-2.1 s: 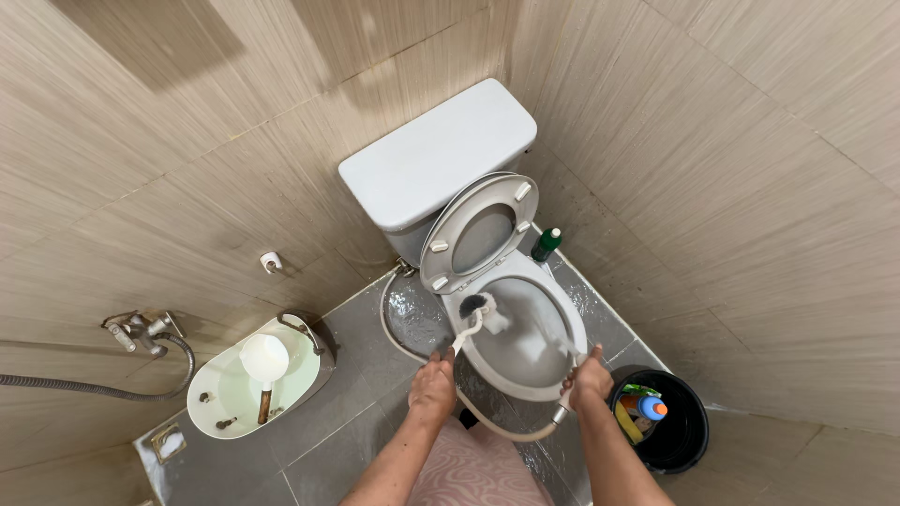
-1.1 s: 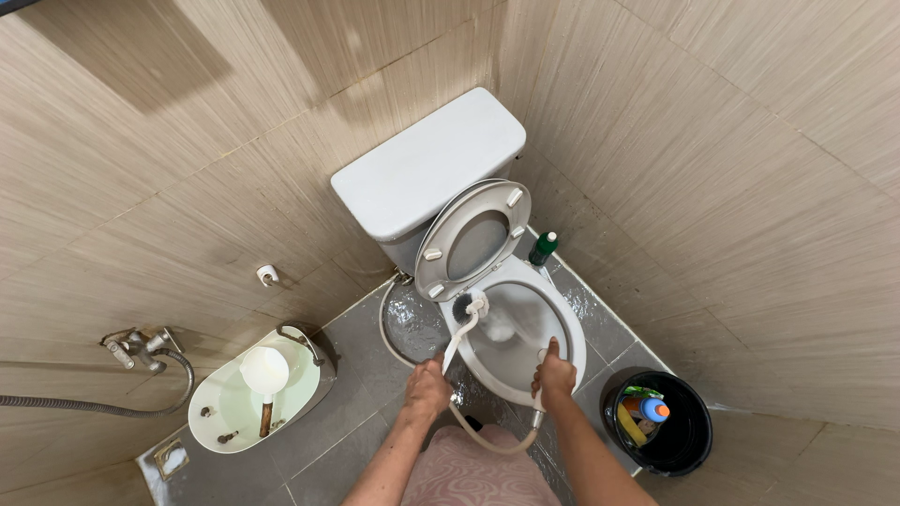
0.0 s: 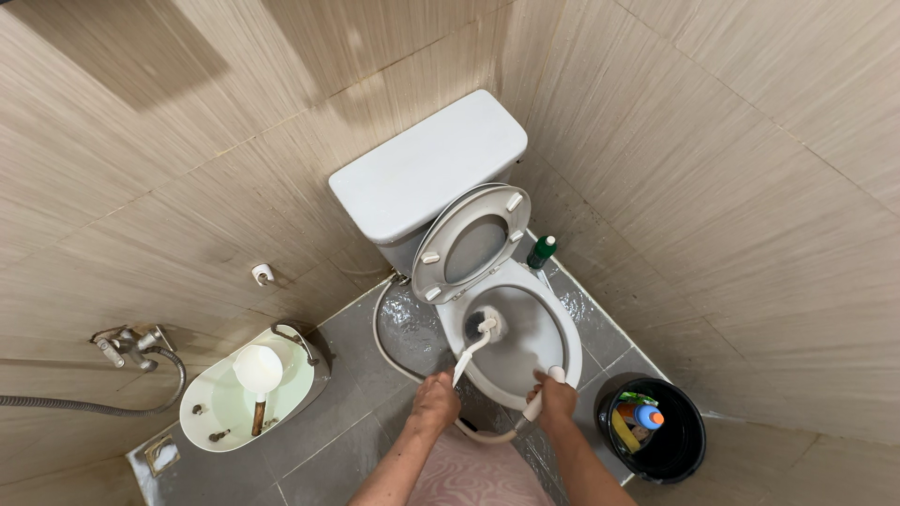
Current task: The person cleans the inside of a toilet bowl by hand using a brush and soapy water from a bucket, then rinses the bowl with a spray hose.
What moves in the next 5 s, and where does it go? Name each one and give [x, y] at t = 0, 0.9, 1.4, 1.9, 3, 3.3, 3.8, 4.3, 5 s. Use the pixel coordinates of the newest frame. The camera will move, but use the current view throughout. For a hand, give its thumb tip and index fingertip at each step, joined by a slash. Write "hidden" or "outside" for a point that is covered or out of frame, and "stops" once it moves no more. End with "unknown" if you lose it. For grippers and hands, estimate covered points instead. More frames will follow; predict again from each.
white toilet brush: [470, 350] [416, 356] [348, 381] [276, 430] [245, 387] [251, 383] [236, 377] [217, 382] [222, 377]
white bidet sprayer with hose: [548, 385] [452, 350] [399, 363] [315, 356] [257, 298] [260, 300] [252, 304] [254, 313] [217, 303]
left hand: [447, 391]/[452, 374] [404, 399]/[408, 384] [344, 432]/[345, 411] [268, 490]/[274, 472] [253, 434]/[255, 421] [255, 425]/[257, 413] [245, 415]/[243, 406] [225, 423]/[226, 409] [240, 399]/[217, 402]
right hand: [536, 372]/[535, 375] [448, 356]/[449, 345] [404, 365]/[404, 356] [324, 355]/[324, 338] [270, 306]/[269, 296] [275, 308]/[271, 294] [270, 316]/[266, 303] [263, 329]/[273, 314] [253, 342]/[267, 351]

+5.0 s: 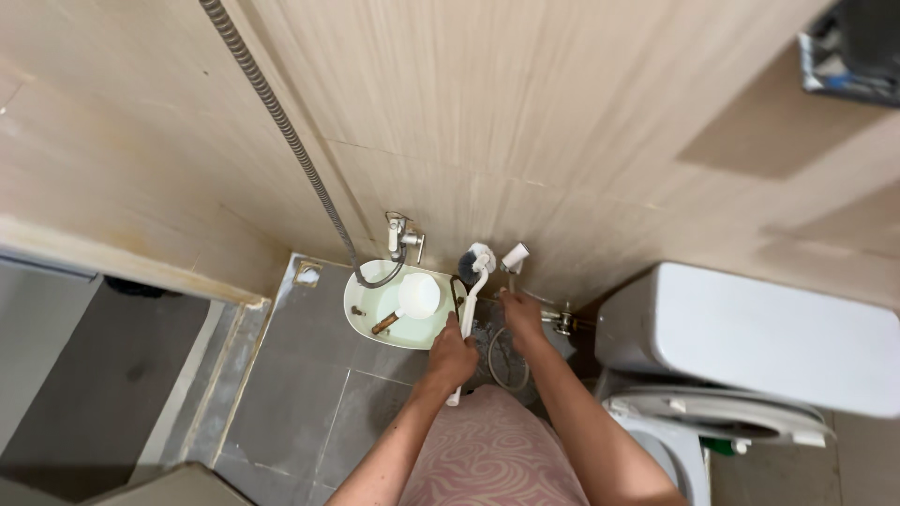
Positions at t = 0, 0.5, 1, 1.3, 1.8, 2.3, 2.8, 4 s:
white toilet brush: [470, 304] [473, 368] [561, 499] outside outside [590, 461] [590, 442] [606, 462]
left hand: [470, 339]/[449, 314] [472, 411]/[458, 371] outside/[555, 480] outside/[583, 474] [566, 493]/[574, 431] [549, 465]/[587, 408] [548, 468]/[584, 409] [549, 472]/[586, 412]
right hand: [501, 289]/[498, 300] [462, 377]/[460, 375] [552, 488]/[541, 484] outside outside [583, 473]/[583, 477] [586, 456]/[585, 457] [605, 464]/[602, 462]

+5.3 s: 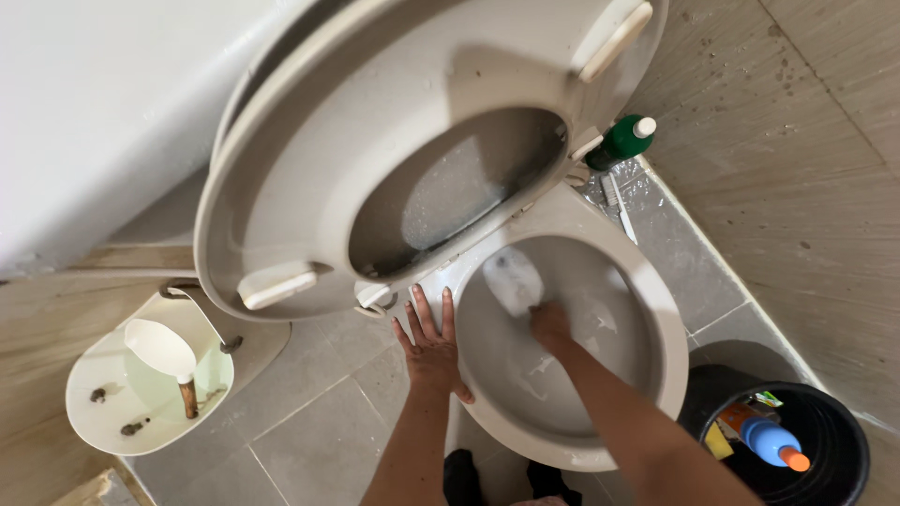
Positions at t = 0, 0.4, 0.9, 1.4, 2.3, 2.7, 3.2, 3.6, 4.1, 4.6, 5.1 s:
white toilet brush: [534, 306] [519, 316] [511, 311] [538, 296] [531, 335] [533, 310] [546, 285] [520, 276] [541, 266] [545, 310] [563, 318]
right hand: [531, 311]/[535, 321] [523, 313]/[517, 311] [519, 303]/[507, 305] [540, 302]/[544, 302] [536, 323]/[524, 328] [530, 299]/[530, 313] [540, 295]/[545, 290] [496, 284]/[501, 284] [511, 263]/[516, 265] [564, 333]/[570, 328] [592, 352]/[591, 337]

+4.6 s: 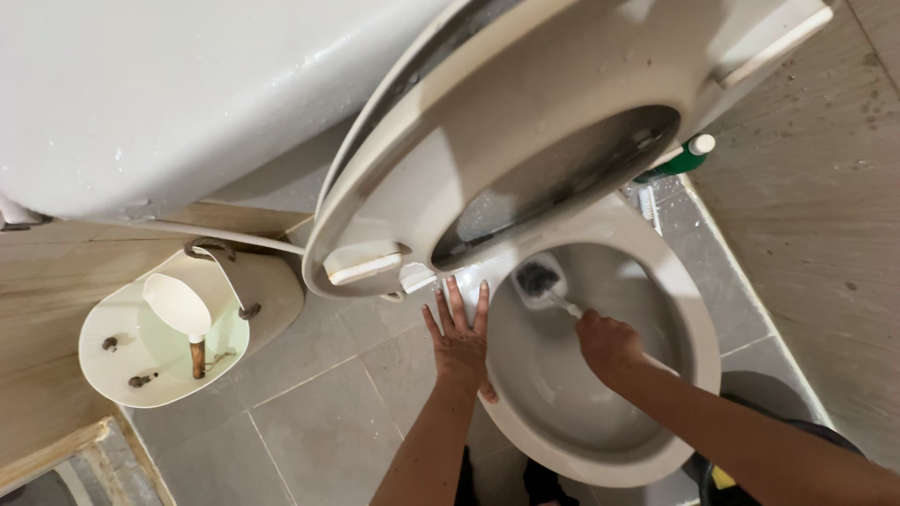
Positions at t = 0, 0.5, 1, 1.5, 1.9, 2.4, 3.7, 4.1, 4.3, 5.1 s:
white toilet brush: [577, 312] [593, 323] [591, 335] [602, 357] [573, 344] [556, 321] [554, 317] [545, 331] [549, 319] [562, 300]
right hand: [593, 338]/[601, 334] [620, 360]/[620, 345] [614, 363]/[614, 348] [602, 373]/[612, 371] [565, 351]/[574, 367] [542, 312]/[556, 326] [549, 300]/[557, 316] [536, 306]/[542, 323] [541, 300]/[549, 317] [567, 279]/[573, 293]

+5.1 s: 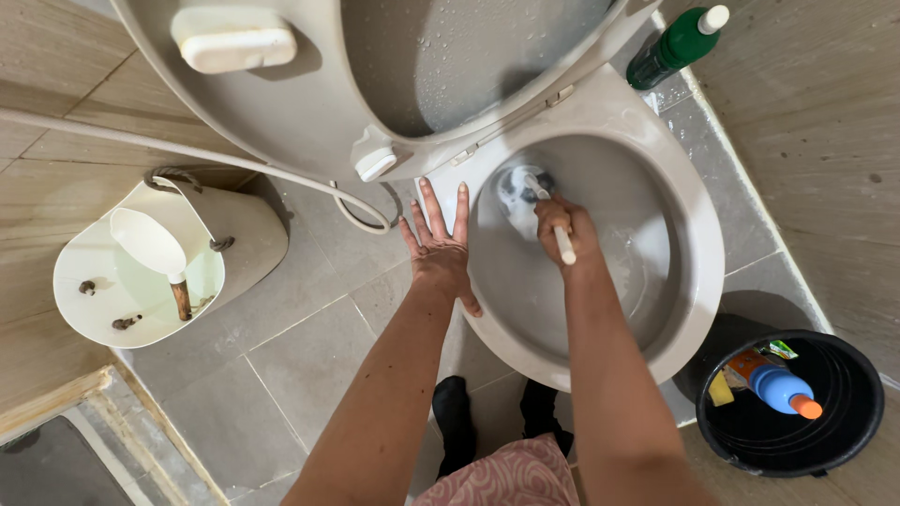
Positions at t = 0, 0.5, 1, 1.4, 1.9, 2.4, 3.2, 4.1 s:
white toilet brush: [551, 215] [556, 239] [563, 271] [546, 232] [573, 261] [612, 240] [592, 275] [567, 255]
right hand: [557, 191]/[563, 205] [569, 229]/[574, 245] [578, 275]/[578, 289] [552, 218]/[557, 236] [586, 260]/[589, 266] [633, 260]/[615, 228] [605, 291]/[612, 285] [573, 267]/[578, 269]

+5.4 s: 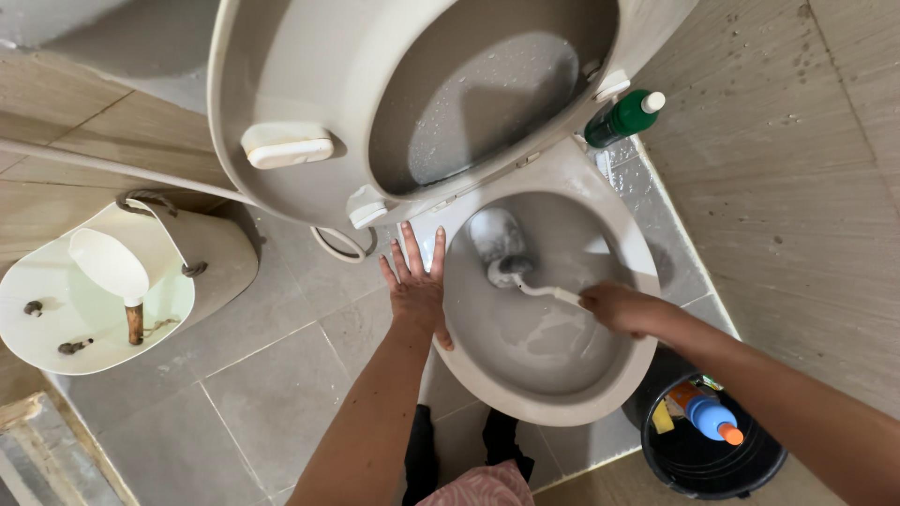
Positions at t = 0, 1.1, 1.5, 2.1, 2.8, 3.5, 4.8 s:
white toilet brush: [570, 297] [521, 275] [537, 299] [516, 264] [526, 278] [528, 282] [512, 280]
right hand: [587, 309]/[588, 300] [542, 313]/[535, 296] [570, 354]/[552, 310] [525, 297]/[528, 272] [536, 282]/[520, 284] [542, 307]/[546, 299] [519, 314]/[522, 308]

